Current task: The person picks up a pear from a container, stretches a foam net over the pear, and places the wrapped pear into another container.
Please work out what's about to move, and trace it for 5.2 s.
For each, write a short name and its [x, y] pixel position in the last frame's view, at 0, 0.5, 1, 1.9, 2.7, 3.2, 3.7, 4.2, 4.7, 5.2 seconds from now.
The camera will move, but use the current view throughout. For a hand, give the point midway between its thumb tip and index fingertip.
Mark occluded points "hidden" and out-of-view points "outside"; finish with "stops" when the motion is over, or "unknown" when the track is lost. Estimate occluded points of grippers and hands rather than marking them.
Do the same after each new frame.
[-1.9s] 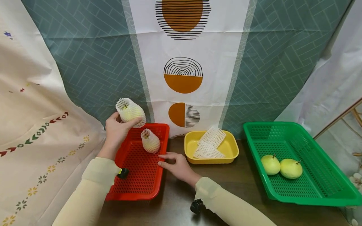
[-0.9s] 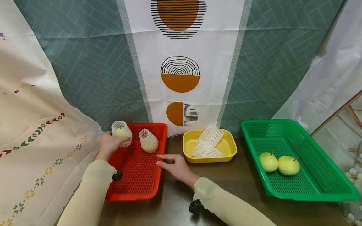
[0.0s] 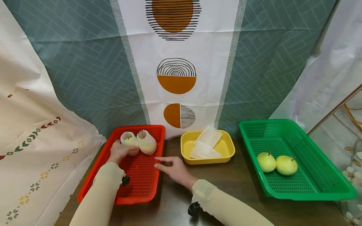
left hand: [129, 146] [132, 143] [133, 144] [126, 131] [152, 118] [174, 129] [186, 140] [211, 139] [239, 147] [251, 155]
right hand: [153, 163] [153, 162] [153, 162] [153, 162] [175, 142] [192, 138] [200, 142] [231, 126] [258, 127] [262, 144]

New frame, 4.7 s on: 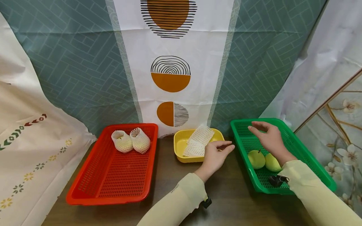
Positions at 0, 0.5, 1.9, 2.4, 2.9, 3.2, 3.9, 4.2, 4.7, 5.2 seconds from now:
yellow-green pear: [256, 159] [256, 159] [255, 157] [254, 158] [254, 158] [254, 159] [255, 149] [254, 144] [241, 139] [215, 147]
left hand: [232, 144] [243, 153] [247, 156] [247, 156] [247, 156] [247, 156] [247, 157] [248, 157] [225, 147] [201, 143]
right hand: [250, 125] [253, 142] [251, 157] [251, 158] [250, 160] [250, 161] [252, 148] [251, 142] [237, 137] [212, 146]

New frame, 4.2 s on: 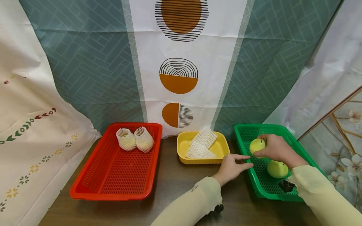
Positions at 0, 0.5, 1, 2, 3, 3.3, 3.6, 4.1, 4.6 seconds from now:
yellow-green pear: [259, 148] [246, 143] [220, 149] [205, 156] [201, 165] [200, 168] [200, 172] stops
left hand: [251, 161] [228, 150] [205, 145] [190, 150] [198, 168] [198, 171] [199, 176] stops
right hand: [254, 147] [241, 141] [216, 148] [202, 157] [198, 167] [199, 169] [199, 173] stops

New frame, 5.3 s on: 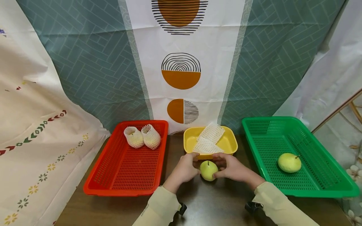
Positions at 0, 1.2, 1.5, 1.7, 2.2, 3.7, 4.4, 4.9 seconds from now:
white foam net sleeve: [207, 147] [207, 147] [207, 147] [207, 147] [205, 146] [206, 135] [202, 129] [200, 128]
left hand: [199, 164] [188, 142] [186, 144] [185, 145] [185, 145] [188, 146] [195, 140] [199, 137]
right hand: [210, 165] [213, 141] [212, 144] [213, 145] [211, 148] [212, 140] [206, 132] [202, 135]

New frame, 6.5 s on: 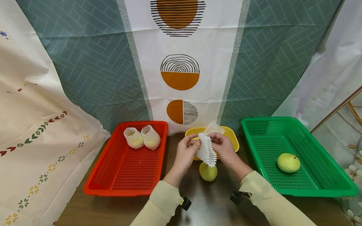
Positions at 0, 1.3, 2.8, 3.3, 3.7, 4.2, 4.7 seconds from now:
white foam net sleeve: [206, 150] [206, 154] [208, 166] stops
left hand: [198, 138] [198, 148] [198, 162] [197, 163] [201, 166] [209, 169] [209, 174]
right hand: [204, 140] [210, 149] [216, 165] [217, 163] [211, 165] [207, 166] [206, 170]

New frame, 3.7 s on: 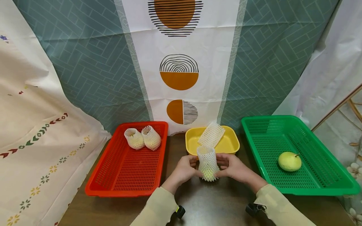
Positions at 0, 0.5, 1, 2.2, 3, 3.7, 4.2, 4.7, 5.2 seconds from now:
yellow-green pear: [209, 171] [209, 171] [209, 169] [209, 169] [210, 170] [203, 149] [203, 145] [202, 141] [201, 135]
white foam net sleeve: [208, 164] [208, 163] [208, 164] [208, 164] [208, 166] [202, 143] [202, 140] [201, 137] [201, 132]
left hand: [201, 166] [209, 169] [209, 173] [209, 172] [208, 176] [201, 152] [199, 149] [200, 147] [196, 139]
right hand: [211, 164] [207, 166] [207, 170] [207, 169] [207, 172] [203, 149] [202, 146] [203, 143] [206, 137]

